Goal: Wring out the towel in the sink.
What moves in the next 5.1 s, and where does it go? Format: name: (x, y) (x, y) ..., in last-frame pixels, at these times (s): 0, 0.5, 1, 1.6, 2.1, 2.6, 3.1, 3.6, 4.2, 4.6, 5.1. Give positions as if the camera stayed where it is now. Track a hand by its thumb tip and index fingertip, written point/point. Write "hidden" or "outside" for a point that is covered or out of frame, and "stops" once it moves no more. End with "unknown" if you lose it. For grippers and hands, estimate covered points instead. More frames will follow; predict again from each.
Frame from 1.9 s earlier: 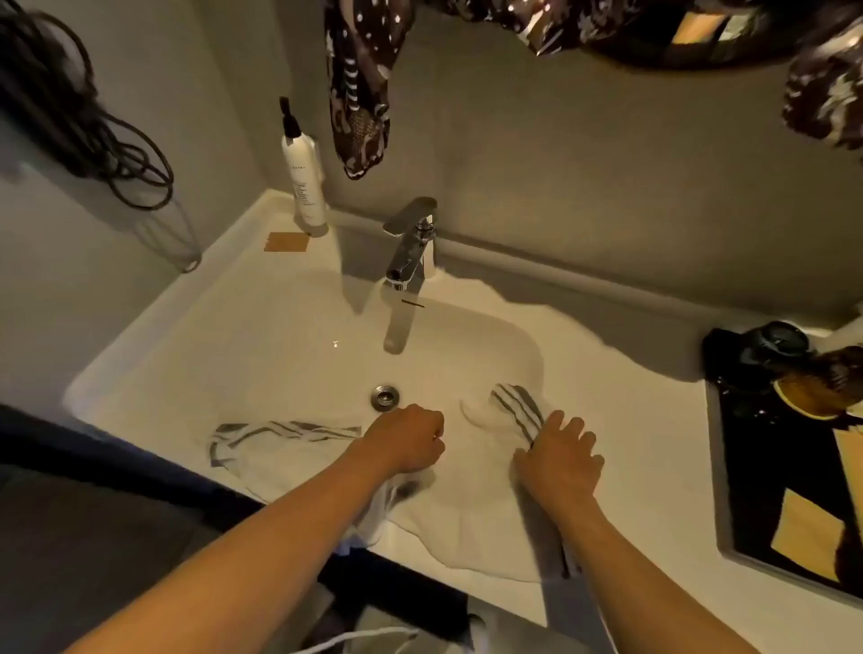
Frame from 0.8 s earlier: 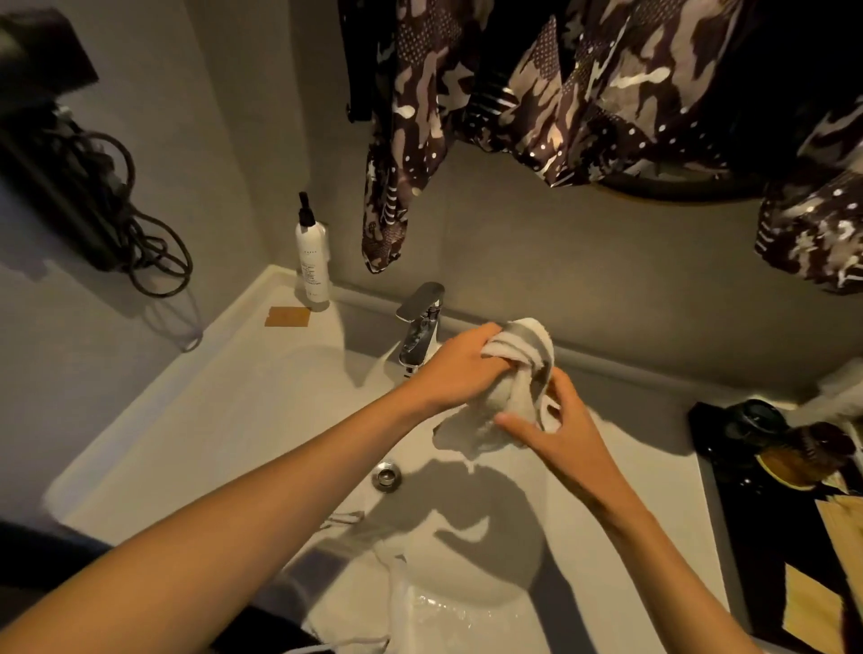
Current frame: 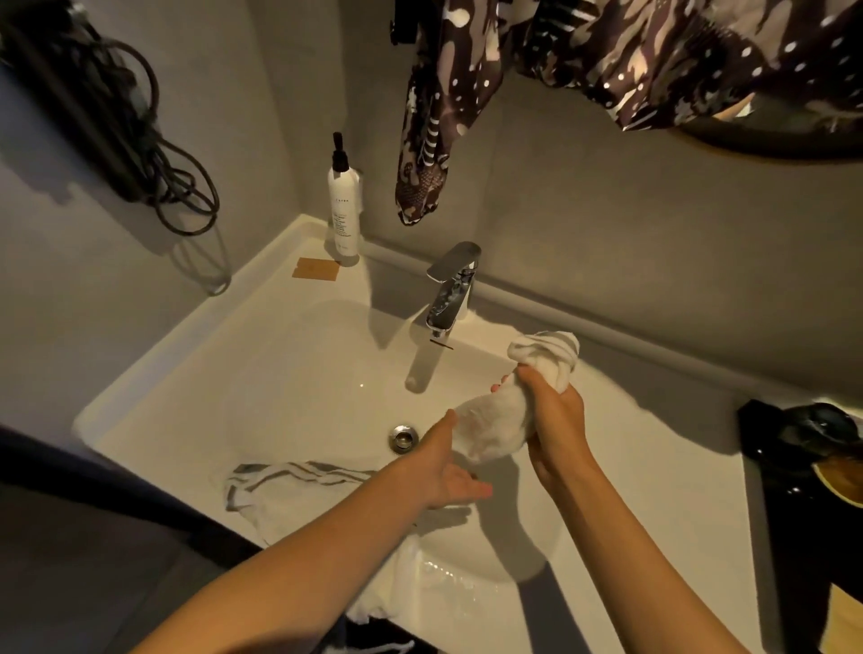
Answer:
white towel with grey stripes: (515, 401) (488, 434) (509, 445) (499, 399) (489, 402) (471, 426) (500, 421) (486, 410) (478, 417) (506, 395) (508, 412)
left hand: (461, 409)/(478, 455) (478, 372)/(490, 384) (521, 391)/(514, 391) (531, 371)/(520, 355) (508, 378)/(511, 361) (482, 405)/(484, 389) (505, 377)/(488, 370) (501, 381)/(501, 374) (504, 379)/(485, 384) (513, 377)/(498, 394) (495, 369)/(489, 388)
right hand: (518, 375)/(514, 370) (505, 438)/(502, 421) (543, 409)/(500, 426) (472, 412)/(470, 401) (470, 427)/(471, 420) (464, 446)/(475, 433) (522, 389)/(470, 410) (464, 442)/(470, 433) (454, 439)/(485, 425) (502, 400)/(504, 400) (522, 401)/(507, 408)

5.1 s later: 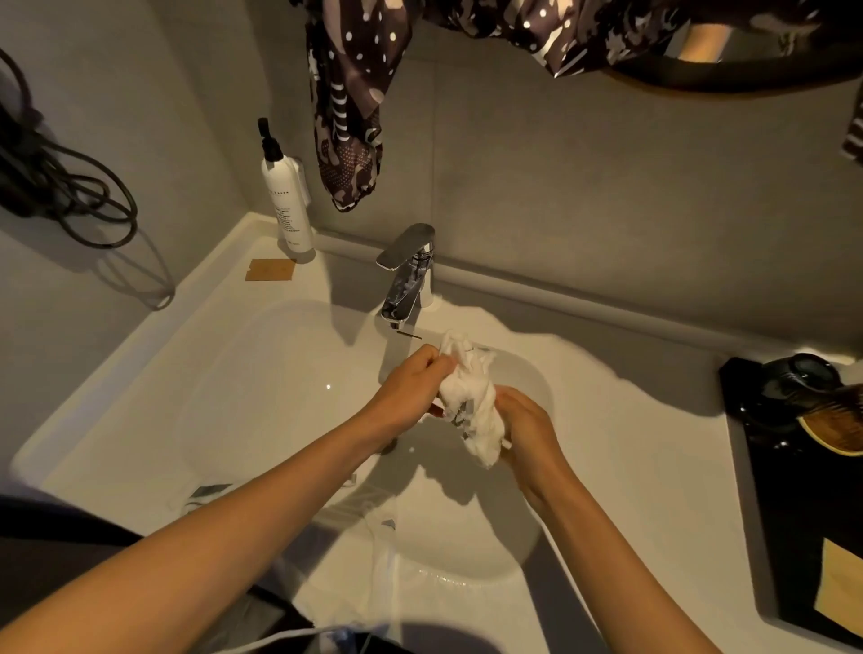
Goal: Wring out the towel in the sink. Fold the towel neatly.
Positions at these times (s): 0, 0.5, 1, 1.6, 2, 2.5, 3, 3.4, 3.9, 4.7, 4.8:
white towel with grey stripes: (472, 402) (480, 380) (463, 372) (474, 379) (447, 415) (469, 419) (509, 370) (562, 329) (552, 320) (591, 454) (620, 452)
left hand: (453, 358)/(449, 378) (429, 351)/(446, 324) (468, 325)/(474, 333) (494, 348)/(488, 356) (462, 393)/(454, 394) (444, 355)/(449, 372) (431, 374)/(458, 339) (538, 310)/(531, 313) (493, 207)/(481, 241) (513, 403)/(497, 422) (516, 414)/(503, 451)
right hand: (485, 389)/(472, 397) (530, 370)/(512, 375) (560, 342)/(544, 339) (440, 424)/(445, 416) (446, 436)/(455, 422) (469, 415)/(462, 418) (553, 369)/(539, 315) (583, 343)/(541, 273) (616, 340)/(596, 302) (717, 370)/(693, 383) (745, 390)/(728, 394)

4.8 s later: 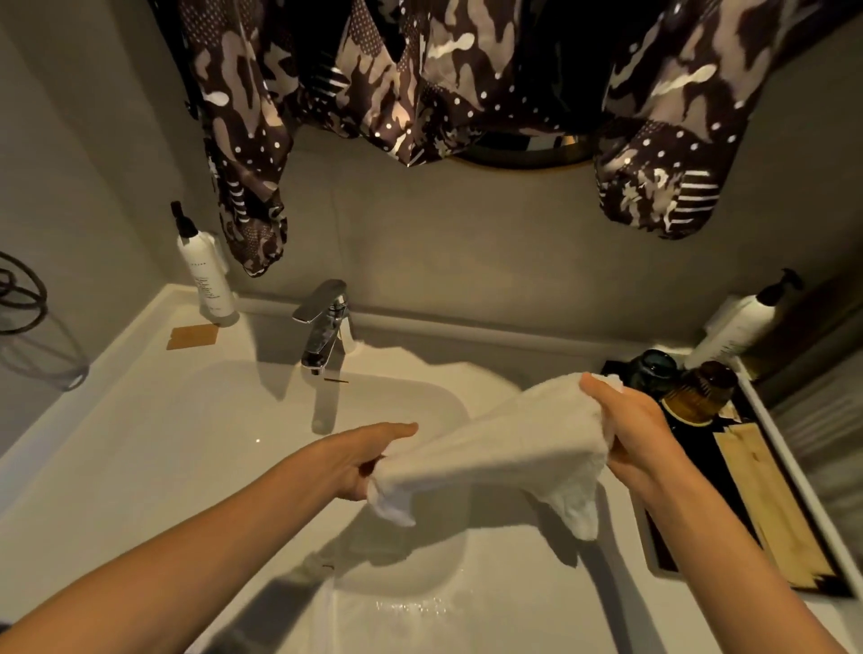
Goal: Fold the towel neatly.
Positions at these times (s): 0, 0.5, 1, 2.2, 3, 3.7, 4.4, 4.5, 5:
white towel with grey stripes: (506, 448) (540, 438) (526, 498) (498, 583) (516, 531) (511, 516) (507, 536) (507, 536) (519, 514)
left hand: (423, 432)/(417, 467) (457, 430)/(467, 409) (451, 516)/(432, 531) (366, 555)/(385, 550) (482, 516)/(475, 494) (442, 512)/(430, 538) (421, 532)/(405, 526) (421, 532)/(413, 525) (424, 457)/(425, 431)
right hand: (581, 380)/(574, 386) (632, 457)/(625, 418) (586, 518)/(601, 535) (612, 628)/(614, 646) (572, 509)/(580, 468) (574, 497)/(588, 494) (587, 540)/(591, 541) (587, 536)/(591, 541) (598, 508)/(600, 494)

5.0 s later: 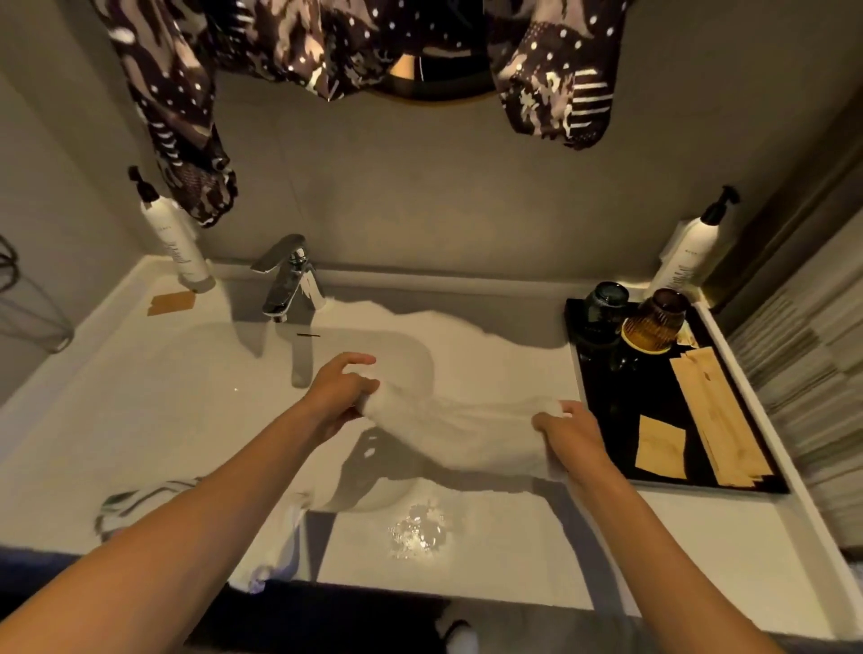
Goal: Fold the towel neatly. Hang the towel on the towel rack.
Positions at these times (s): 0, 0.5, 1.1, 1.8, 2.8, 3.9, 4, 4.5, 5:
white towel with grey stripes: (465, 432) (464, 444) (443, 356) (454, 511) outside (607, 626) (596, 624) outside (583, 626)
left hand: (375, 385)/(377, 363) (434, 443)/(433, 492) (449, 325)/(451, 309) (435, 420)/(472, 489) outside (571, 621)/(557, 609) (571, 620)/(526, 601) (568, 600)/(574, 620) (521, 606)/(520, 593)
right hand: (538, 422)/(545, 411) (515, 436)/(514, 435) (503, 391)/(447, 430) (474, 453)/(468, 428) outside (589, 551)/(594, 537) (604, 573)/(612, 551) (630, 619)/(623, 624) (611, 614)/(601, 610)

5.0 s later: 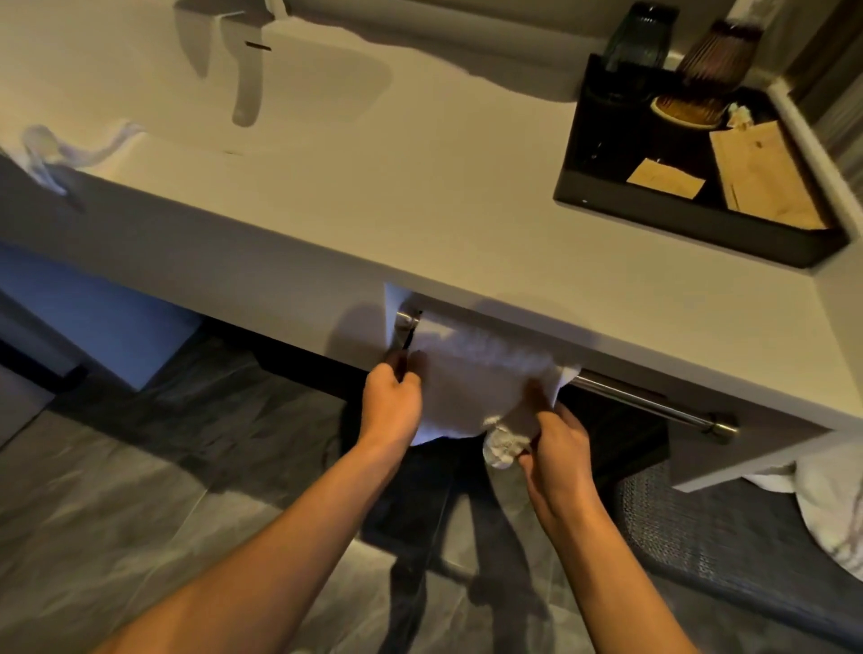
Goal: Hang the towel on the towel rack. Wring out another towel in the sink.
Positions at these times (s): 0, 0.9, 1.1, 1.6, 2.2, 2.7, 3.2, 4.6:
white towel with grey stripes: (479, 384) (418, 243) hidden hidden hidden hidden hidden hidden
white towel with grey stripes: (61, 146) (61, 146) (61, 146) (108, 193) (132, 17) outside outside outside
left hand: (413, 370)/(418, 366) (84, 195)/(83, 220) outside (59, 120)/(66, 111) outside outside outside/(149, 30) outside
right hand: (526, 400)/(514, 393) (191, 135)/(173, 146) outside (135, 132)/(157, 148) outside outside outside outside

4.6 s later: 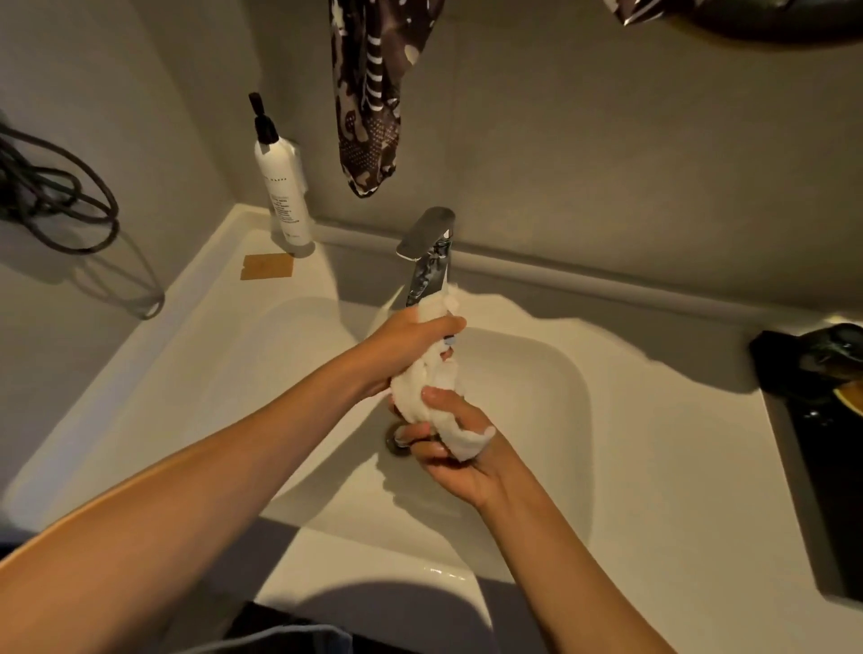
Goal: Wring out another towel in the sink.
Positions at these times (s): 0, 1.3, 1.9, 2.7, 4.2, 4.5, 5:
white towel with grey stripes: (431, 382) (444, 419) (470, 440) (458, 422) (477, 422) (467, 414) (454, 410)
left hand: (462, 322)/(454, 326) (460, 378)/(457, 366) (490, 348)/(486, 376) (484, 363)/(485, 381) (498, 349)/(507, 335) (521, 364)/(485, 368) (487, 362)/(476, 364)
right hand: (416, 391)/(390, 380) (432, 456)/(444, 442) (494, 396)/(424, 416) (432, 453)/(437, 443) (503, 384)/(424, 411) (463, 416)/(442, 377) (425, 437)/(437, 412)

